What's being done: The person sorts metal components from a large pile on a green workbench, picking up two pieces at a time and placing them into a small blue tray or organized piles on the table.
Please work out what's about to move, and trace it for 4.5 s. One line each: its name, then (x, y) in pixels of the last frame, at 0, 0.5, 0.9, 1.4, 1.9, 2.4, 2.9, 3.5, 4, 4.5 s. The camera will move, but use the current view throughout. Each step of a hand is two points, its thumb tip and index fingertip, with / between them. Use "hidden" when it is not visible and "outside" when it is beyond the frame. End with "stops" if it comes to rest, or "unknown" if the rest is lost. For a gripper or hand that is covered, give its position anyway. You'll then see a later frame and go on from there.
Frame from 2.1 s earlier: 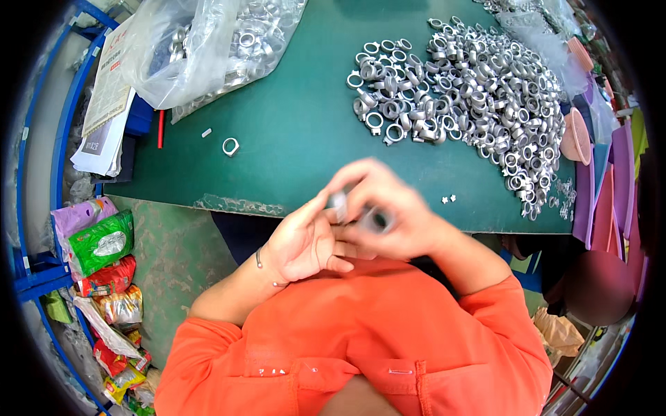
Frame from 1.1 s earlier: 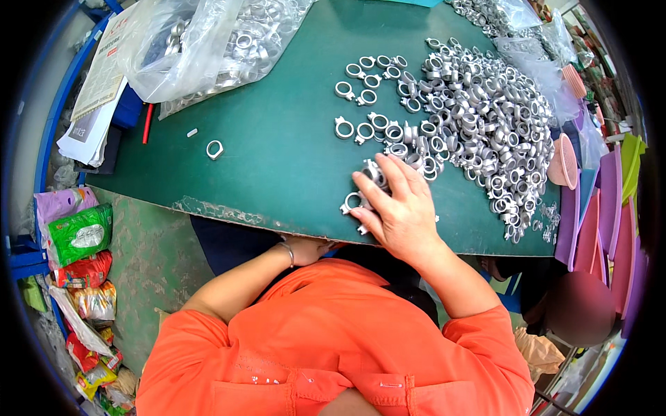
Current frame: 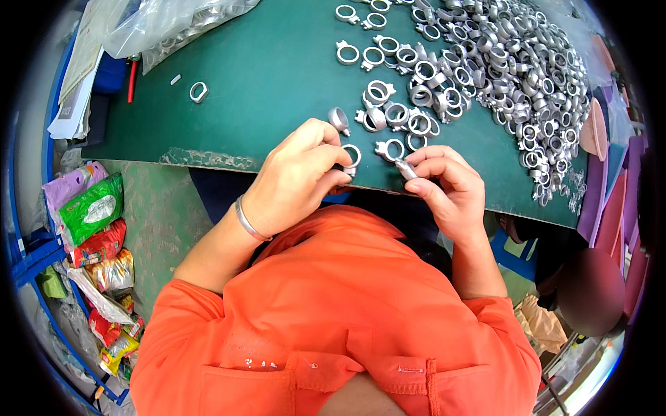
silver metal ring clamp: (350, 158) (359, 173) (289, 144) (301, 157) hidden hidden hidden hidden hidden hidden
silver metal ring clamp: (406, 170) (415, 181) hidden hidden hidden hidden hidden hidden hidden hidden
silver metal ring clamp: (339, 121) (339, 121) (339, 121) (339, 159) (297, 122) hidden hidden hidden hidden hidden
silver metal ring clamp: (391, 150) (391, 150) (391, 154) (431, 180) hidden hidden hidden hidden hidden hidden
silver metal ring clamp: (373, 120) (373, 120) (373, 120) (373, 120) (374, 117) (373, 123) (353, 128) (340, 157) hidden hidden
left hand: (338, 176)/(345, 160) (332, 160)/(352, 151) (316, 155)/(320, 131) (331, 174)/(325, 168) (327, 118)/(330, 121) (375, 136)/(370, 125) (350, 135)/(344, 122) (367, 165)/(363, 155) (336, 137)/(332, 127) (379, 161)/(380, 169)
right hand: (408, 184)/(413, 177) (419, 179)/(401, 167) (400, 170)/(401, 161) (437, 182)/(417, 149) (380, 122)/(386, 108) (408, 128)/(412, 115) (412, 143)/(410, 131) (420, 146)/(400, 141) (406, 125)/(415, 116) (415, 165)/(420, 154)

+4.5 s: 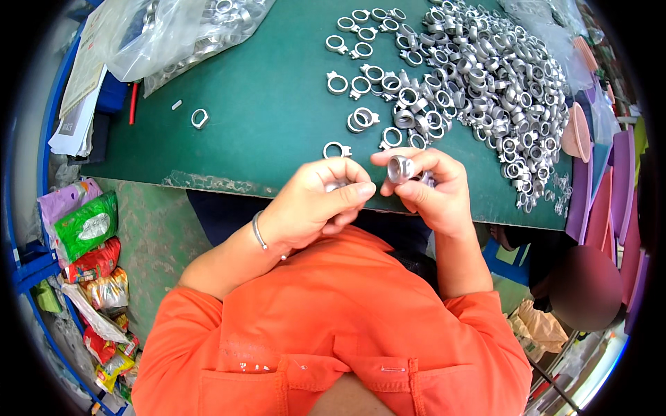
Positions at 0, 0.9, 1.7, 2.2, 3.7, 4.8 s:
silver metal ring clamp: (391, 137) (391, 137) (392, 137) (390, 174) (341, 163) hidden
silver metal ring clamp: hidden (403, 177) (406, 174) (462, 170) hidden hidden
left hand: (367, 183)/(368, 190) (289, 169)/(309, 170) (373, 145)/(384, 135) (373, 174)/(383, 159) (367, 149)/(382, 134) (344, 152)/(351, 130)
right hand: (399, 184)/(403, 174) (410, 162)/(417, 157) (402, 189)/(410, 176) (471, 172)/(454, 150) (412, 136)/(422, 127) (495, 130)/(475, 137)

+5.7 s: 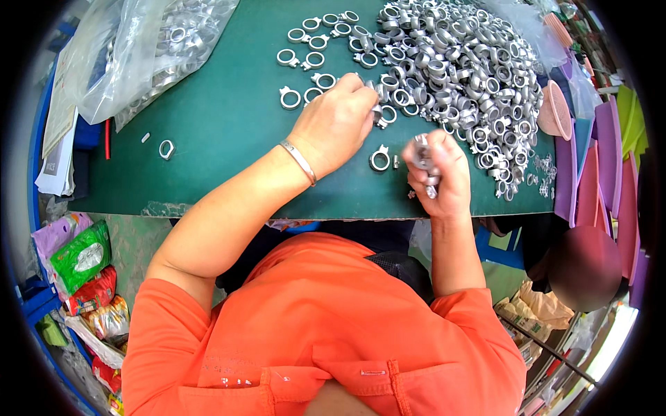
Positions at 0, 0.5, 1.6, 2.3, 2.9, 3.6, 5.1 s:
silver metal ring clamp: (381, 159) (372, 148) hidden hidden hidden hidden hidden
silver metal ring clamp: hidden hidden hidden hidden hidden (377, 147) (424, 164)
handful of silver ring clamps: (427, 168) (391, 163) (272, 208) hidden hidden hidden hidden
left hand: (367, 114)/(371, 102) (345, 152)/(349, 147) (265, 174)/(289, 166) (278, 161)/(283, 157) (302, 252)/(309, 236) (289, 172)/(287, 155) (286, 178)/(285, 156)
right hand: (437, 147)/(428, 145) (370, 166)/(386, 153) (295, 212)/(296, 193) (441, 171)/(440, 166) (332, 170)/(321, 142) (380, 156)/(381, 142) (428, 126)/(414, 134)

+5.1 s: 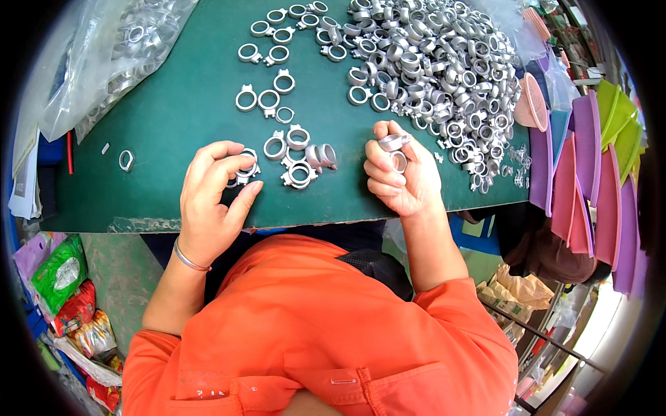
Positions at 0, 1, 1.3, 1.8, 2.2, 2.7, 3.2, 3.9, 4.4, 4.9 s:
silver metal ring clamp: (246, 164) (228, 176) hidden hidden hidden hidden hidden hidden hidden hidden
silver metal ring clamp: hidden hidden hidden hidden hidden hidden hidden (283, 146) (295, 119) (312, 163)
handful of silver ring clamps: hidden hidden hidden (342, 163) (374, 153) (366, 157) (358, 161) (196, 183) hidden hidden
left hand: (251, 184)/(248, 161) (311, 169)/(313, 159) (276, 150)/(272, 147) (212, 127)/(240, 123) (207, 133)/(224, 115) (276, 144)/(278, 134) (231, 143)/(263, 108) (171, 152)/(191, 157) (222, 198)/(243, 200) (273, 235)/(260, 228)
right hand: (400, 122)/(385, 131) (406, 121)/(370, 145) (333, 134)/(329, 122) (330, 136)/(323, 123) (394, 129)/(376, 112) (311, 158)/(316, 151) (374, 122)/(328, 128) (275, 104)/(268, 94) (287, 140)/(299, 126) (314, 185)/(315, 173)

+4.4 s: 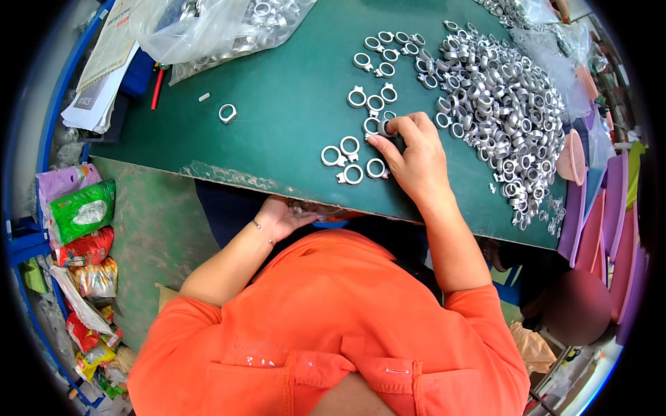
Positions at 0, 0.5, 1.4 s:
silver metal ring clamp: (389, 127) (399, 165) (415, 179)
silver metal ring clamp: (377, 168) (377, 168) (409, 165)
left hand: (293, 182)/(311, 189) (351, 218)/(342, 208) (323, 155)/(336, 170)
right hand: (380, 142)/(392, 133) (398, 183)/(402, 173) (418, 143)/(401, 160)

